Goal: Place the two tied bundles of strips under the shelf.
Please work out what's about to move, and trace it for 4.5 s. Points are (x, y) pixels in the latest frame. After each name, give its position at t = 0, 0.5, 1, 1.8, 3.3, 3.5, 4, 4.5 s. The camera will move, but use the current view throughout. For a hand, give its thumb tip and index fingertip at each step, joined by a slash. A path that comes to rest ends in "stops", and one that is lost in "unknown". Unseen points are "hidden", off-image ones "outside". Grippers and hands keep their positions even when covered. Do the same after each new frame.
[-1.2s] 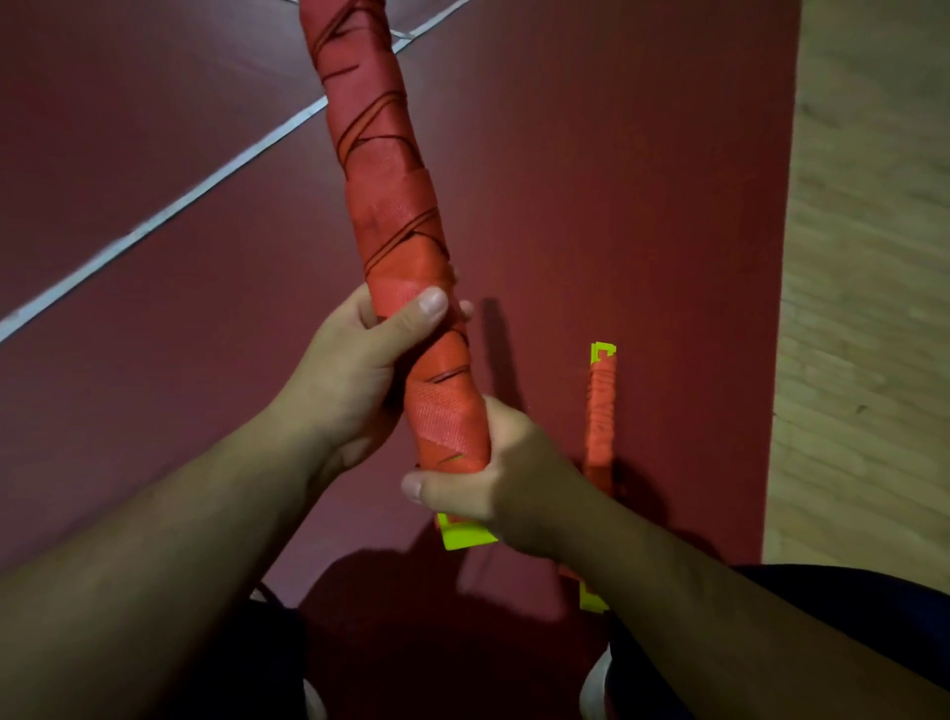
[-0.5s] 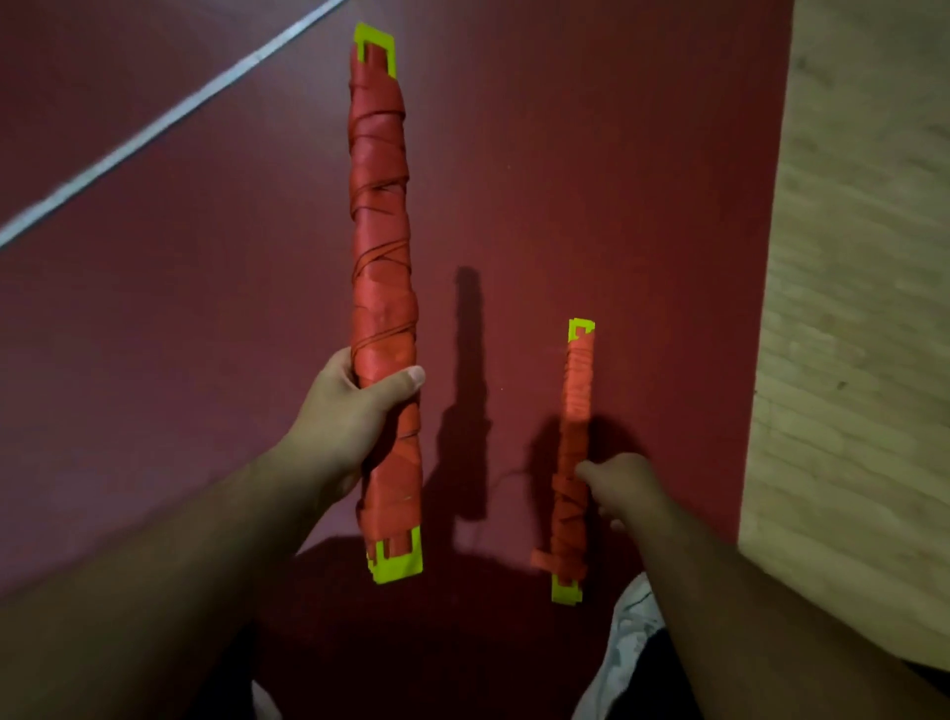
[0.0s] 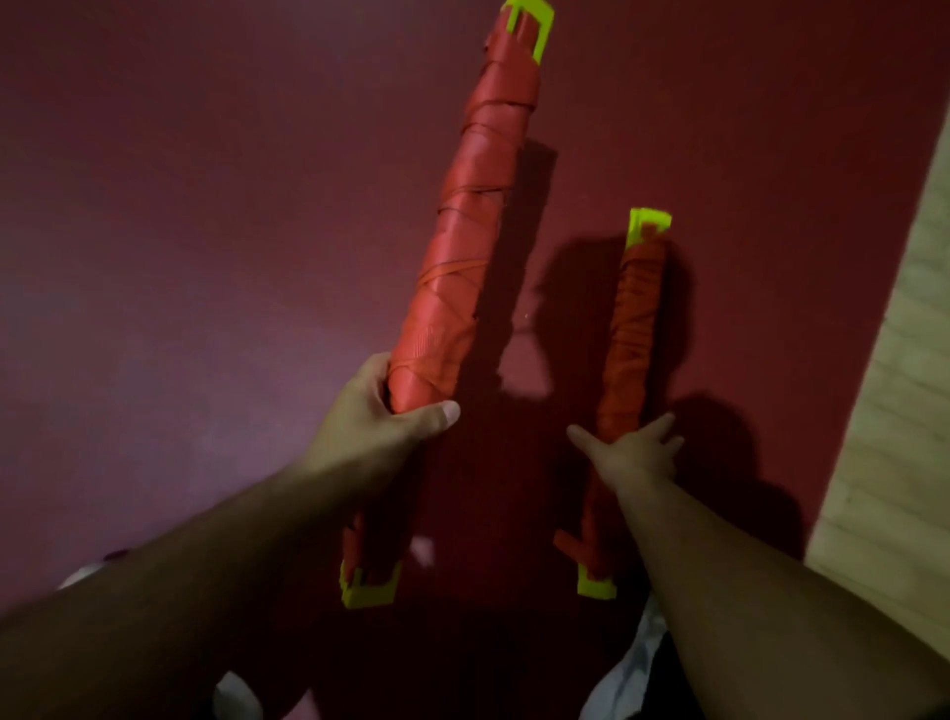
bundle of yellow strips wrapped in red strap: (450, 297) (432, 321) (398, 346) hidden hidden hidden hidden hidden
bundle of yellow strips wrapped in red strap: (622, 398) (625, 387) (589, 436) hidden hidden hidden hidden hidden
left hand: (452, 405)/(428, 371) (448, 396)/(422, 366) (422, 430)/(400, 410) unknown
right hand: (570, 426)/(675, 419) (581, 430)/(637, 432) (554, 457)/(589, 456) unknown

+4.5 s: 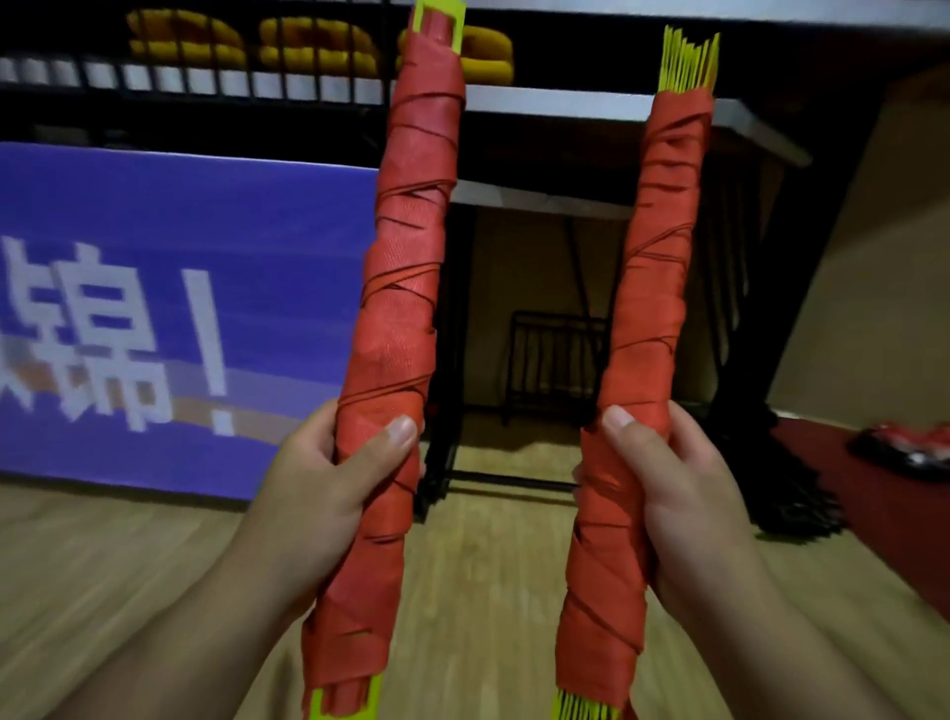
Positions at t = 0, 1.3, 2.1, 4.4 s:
bundle of yellow strips wrapped in red strap: (392, 353) (498, 242) (520, 203) (491, 187)
bundle of yellow strips wrapped in red strap: (637, 379) (556, 245) (551, 206) (512, 188)
left hand: (426, 425)/(411, 423) (504, 253)/(503, 259) (526, 205)/(525, 216) (494, 180)/(499, 181)
right hand: (606, 419)/(598, 406) (554, 249)/(548, 254) (546, 207)/(545, 212) (499, 183)/(505, 185)

